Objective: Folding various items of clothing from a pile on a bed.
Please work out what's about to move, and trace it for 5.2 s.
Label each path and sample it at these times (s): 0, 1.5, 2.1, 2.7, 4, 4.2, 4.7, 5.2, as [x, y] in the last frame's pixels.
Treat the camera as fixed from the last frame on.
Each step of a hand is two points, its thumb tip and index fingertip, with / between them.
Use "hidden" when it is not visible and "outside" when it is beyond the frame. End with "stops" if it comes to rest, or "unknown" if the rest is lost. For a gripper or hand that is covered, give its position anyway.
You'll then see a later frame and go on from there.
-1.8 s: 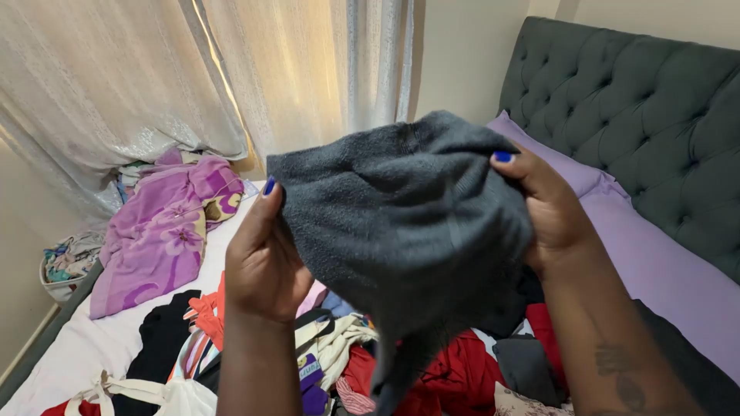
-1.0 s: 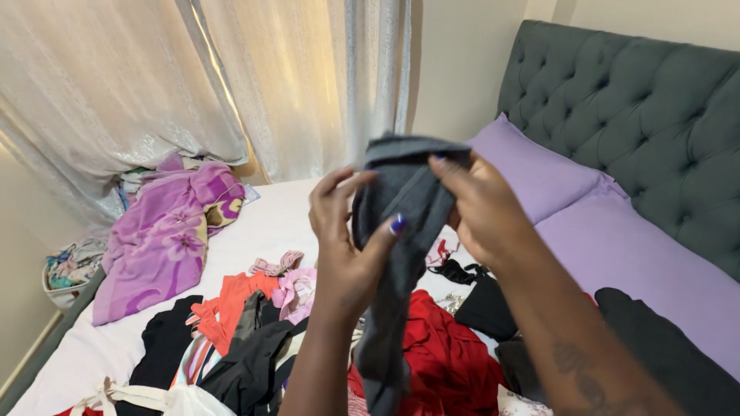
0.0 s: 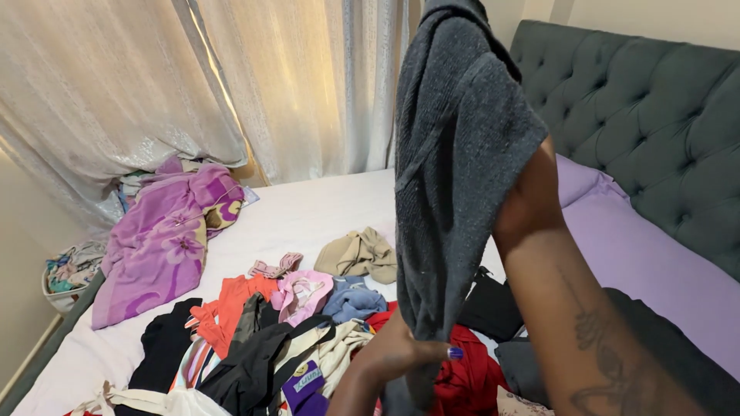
grey fleece leggings: [451, 179] [407, 319] [393, 312] [415, 323] [426, 262] [407, 266] [433, 267] [422, 275]
left hand: [447, 349]/[443, 305] [395, 269]/[407, 256] [375, 242]/[371, 267] [437, 273]/[415, 233] [385, 335]/[408, 350] [402, 332]/[416, 331] [355, 365]/[362, 337] [386, 335]/[429, 360]
right hand: [507, 105]/[485, 90] [403, 322]/[388, 290] [418, 254]/[426, 222] [416, 258]/[413, 259] [448, 210]/[432, 204] [433, 224]/[416, 216] [505, 217]/[494, 210] [427, 253]/[411, 245]

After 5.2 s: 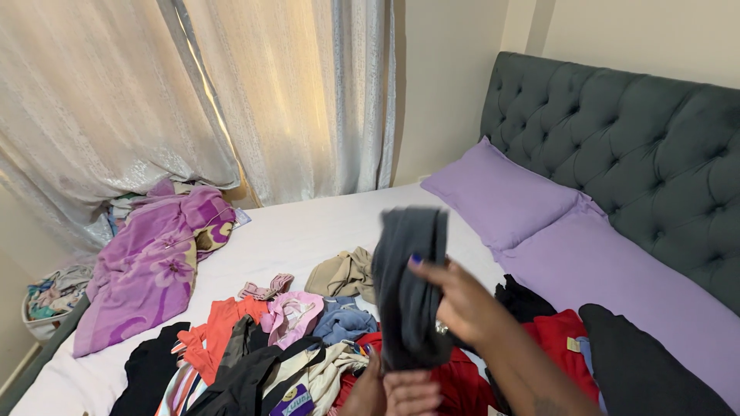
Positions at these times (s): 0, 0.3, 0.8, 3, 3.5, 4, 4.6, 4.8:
grey fleece leggings: [410, 289] [373, 354] [379, 368] [487, 355] [500, 316] [546, 335] [523, 391] [522, 388]
left hand: [376, 351]/[419, 375] [336, 328]/[389, 318] [340, 335]/[386, 323] unknown
right hand: [415, 266]/[400, 259] [393, 367]/[371, 348] [387, 380]/[384, 318] [525, 302]/[509, 310] [541, 295]/[552, 297] [587, 312]/[574, 292] [547, 387]/[545, 371] [549, 379]/[550, 360]

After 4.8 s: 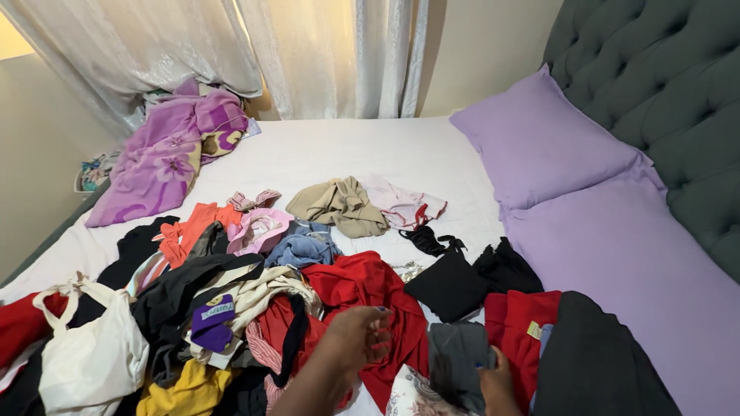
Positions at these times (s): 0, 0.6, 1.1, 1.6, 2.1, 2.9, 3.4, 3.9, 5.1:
grey fleece leggings: [460, 361] [453, 348] stops
black trousers: [179, 295] [179, 295] [179, 295] [179, 295] [179, 295] [176, 288] [191, 286] [195, 287] [245, 271]
purple garment with label: [213, 324] [213, 324] [213, 324] [223, 318] [226, 325] [166, 324] [166, 324] [166, 324] hidden
left hand: [383, 310]/[386, 315] [349, 315]/[354, 319] [286, 313]/[295, 313] [193, 311]/[201, 311] [229, 328]/[213, 327] [163, 316]/[132, 301] [172, 306]/[160, 292] [160, 306]/[160, 292] [133, 301]/[159, 277]
right hand: [477, 362]/[491, 344] [452, 363]/[449, 354] [378, 299]/[375, 288] [239, 283]/[233, 270] [244, 303]/[238, 297] [243, 307]/[242, 302] [265, 317]/[262, 311] [278, 321]/[278, 314] [218, 250]/[227, 238]

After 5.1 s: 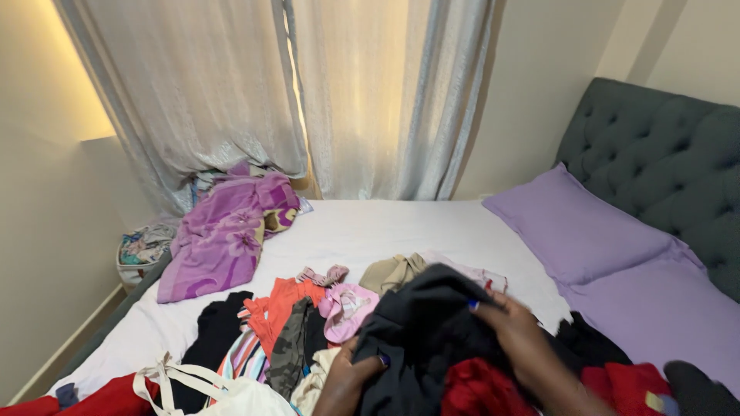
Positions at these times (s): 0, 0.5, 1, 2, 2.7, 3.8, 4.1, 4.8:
black trousers: [422, 335] [468, 360] [463, 395] [461, 403] [447, 381] [467, 381] [439, 370] [444, 393]
left hand: [380, 361]/[384, 338] outside [445, 395]/[473, 367] [433, 382]/[439, 374] [421, 356]/[463, 348] [426, 369]/[431, 350] [392, 340]/[383, 320] [460, 373]/[468, 349]
right hand: [476, 309]/[468, 298] [486, 285]/[472, 275] [501, 327]/[500, 338] [497, 379]/[485, 383] [507, 378]/[474, 384] [537, 347]/[514, 350] [529, 363]/[519, 348] [525, 407]/[514, 366]

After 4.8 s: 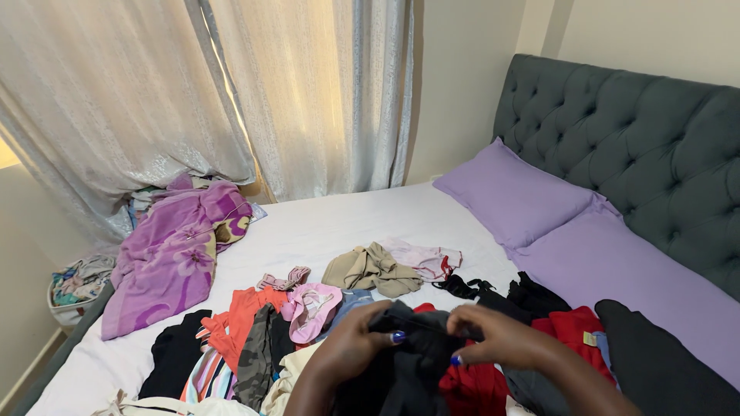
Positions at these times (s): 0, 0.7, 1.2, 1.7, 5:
black trousers: [402, 364] [397, 350] [399, 349] [419, 325] [422, 342]
left hand: [397, 341]/[403, 318] [377, 311]/[387, 283] [364, 306]/[363, 276] [393, 268]/[411, 251] unknown
right hand: [461, 359]/[451, 325] [456, 375]/[426, 346] [462, 321]/[448, 296] [451, 236]/[437, 234] [447, 319]/[444, 295]

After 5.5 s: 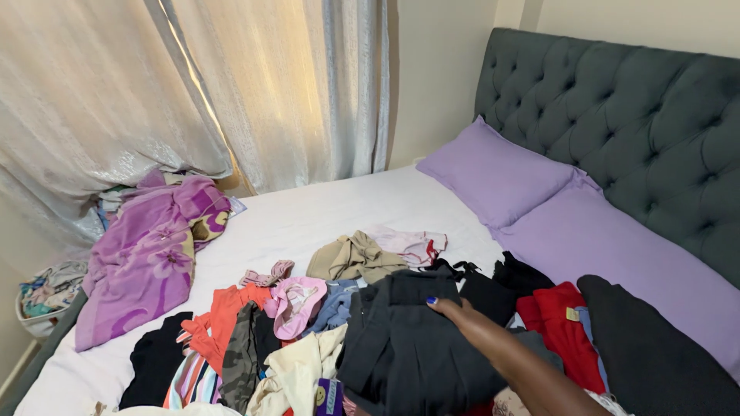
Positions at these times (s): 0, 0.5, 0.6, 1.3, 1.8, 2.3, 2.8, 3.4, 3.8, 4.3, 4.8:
black trousers: [416, 344] [416, 331] [419, 330] [459, 334] [487, 353] [505, 394] outside outside [497, 415] [598, 339] [598, 339]
large charcoal garment: [647, 350] [647, 350] [647, 350] [647, 350] [647, 350] [647, 350] [647, 350] [647, 350] [647, 350] [647, 350] [687, 365]
right hand: [433, 299]/[452, 307] [451, 298]/[446, 292] [450, 296]/[450, 285] [454, 298]/[455, 280] [483, 322]/[477, 302] [485, 371]/[474, 362] [502, 402]/[501, 390] [515, 389]/[510, 384] [545, 345]/[539, 340] [641, 352]/[667, 315] [696, 336]/[696, 333]

